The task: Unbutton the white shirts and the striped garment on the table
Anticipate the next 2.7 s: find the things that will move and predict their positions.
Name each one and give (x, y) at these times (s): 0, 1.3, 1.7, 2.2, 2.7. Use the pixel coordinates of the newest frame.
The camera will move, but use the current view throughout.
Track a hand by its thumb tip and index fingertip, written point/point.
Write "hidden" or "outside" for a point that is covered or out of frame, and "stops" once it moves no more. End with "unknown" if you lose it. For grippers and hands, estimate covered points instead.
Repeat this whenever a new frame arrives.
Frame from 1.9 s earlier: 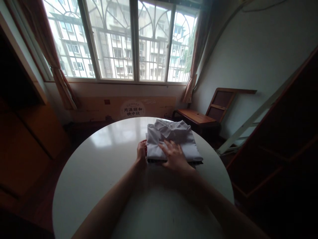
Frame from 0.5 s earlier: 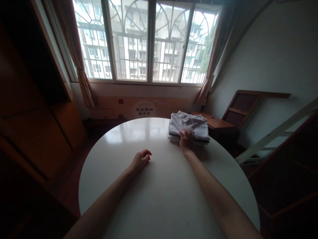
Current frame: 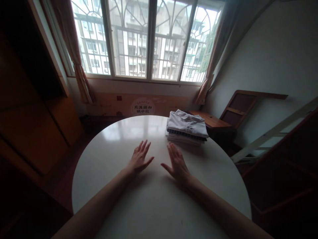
right hand: (164, 161)/(168, 146) (161, 167)/(163, 154) unknown

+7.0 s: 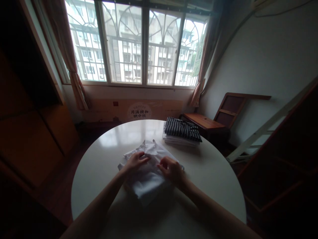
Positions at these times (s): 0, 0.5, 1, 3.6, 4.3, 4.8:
white button-up shirt: (151, 169) (155, 171) (156, 171) (157, 161) (155, 166) (157, 169)
left hand: (150, 159)/(147, 162) (152, 163)/(158, 163) (159, 181)/(160, 173) (106, 140)/(105, 138) (124, 146)/(125, 145) (121, 152)/(127, 150)
right hand: (159, 165)/(162, 168) (162, 166)/(158, 164) (168, 157)/(170, 152) (212, 144)/(208, 144) (179, 179)/(187, 184) unknown

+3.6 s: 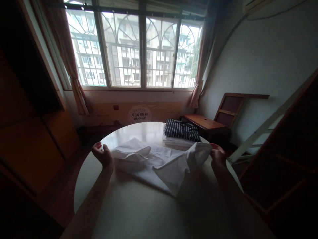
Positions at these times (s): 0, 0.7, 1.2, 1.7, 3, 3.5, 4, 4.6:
white button-up shirt: (158, 163) (156, 168) (158, 171) (160, 171) (156, 167) (157, 166) (164, 152) (167, 192)
left hand: (108, 144)/(107, 142) (125, 149)/(126, 148) (123, 155)/(128, 153) (117, 183)/(109, 190) (115, 160)/(114, 158) (114, 155)/(112, 157) (92, 121)/(92, 121) (155, 163)/(167, 159)
right hand: (212, 144)/(208, 145) (179, 180)/(188, 185) unknown

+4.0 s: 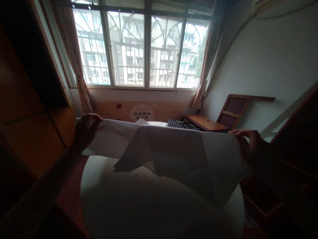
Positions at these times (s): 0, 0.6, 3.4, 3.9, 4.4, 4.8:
white button-up shirt: (166, 150) (167, 187) (169, 174) (165, 175) (162, 190) (163, 186)
left hand: (100, 119)/(100, 119) (157, 161)/(169, 157) (161, 176)/(158, 180) (131, 148)/(131, 148) (119, 146)/(114, 137) (150, 152)/(149, 141)
right hand: (234, 135)/(234, 136) (200, 154)/(200, 156) (188, 190)/(182, 180) (212, 143)/(206, 144) (200, 158)/(200, 160) (180, 146)/(181, 141)

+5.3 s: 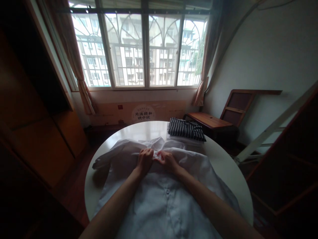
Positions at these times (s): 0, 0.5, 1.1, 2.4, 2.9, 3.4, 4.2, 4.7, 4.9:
left hand: (152, 156)/(153, 157) (149, 150)/(147, 144) (147, 153)/(153, 145) (152, 154)/(156, 152) (156, 155)/(156, 154) (154, 156)/(155, 156) (157, 157)/(157, 156) (149, 152)/(152, 153) (143, 149)/(148, 146)
right hand: (154, 157)/(156, 156) (157, 157)/(158, 160) (156, 163)/(155, 164) (156, 156)/(155, 157) (158, 154)/(157, 157) (156, 156)/(156, 157) (158, 152)/(159, 155) (166, 147)/(167, 150) (170, 145)/(170, 147)

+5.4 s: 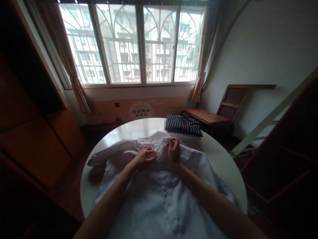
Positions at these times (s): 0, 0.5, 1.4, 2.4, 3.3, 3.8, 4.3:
left hand: (155, 158)/(157, 155) (152, 149)/(152, 152) (153, 151)/(153, 149) (155, 152)/(155, 153) stops
right hand: (171, 139)/(170, 140) (152, 154)/(151, 151) (157, 149)/(156, 150) (156, 149)/(155, 150) (157, 149)/(159, 150) (157, 150)/(159, 147) (156, 150)/(158, 150)

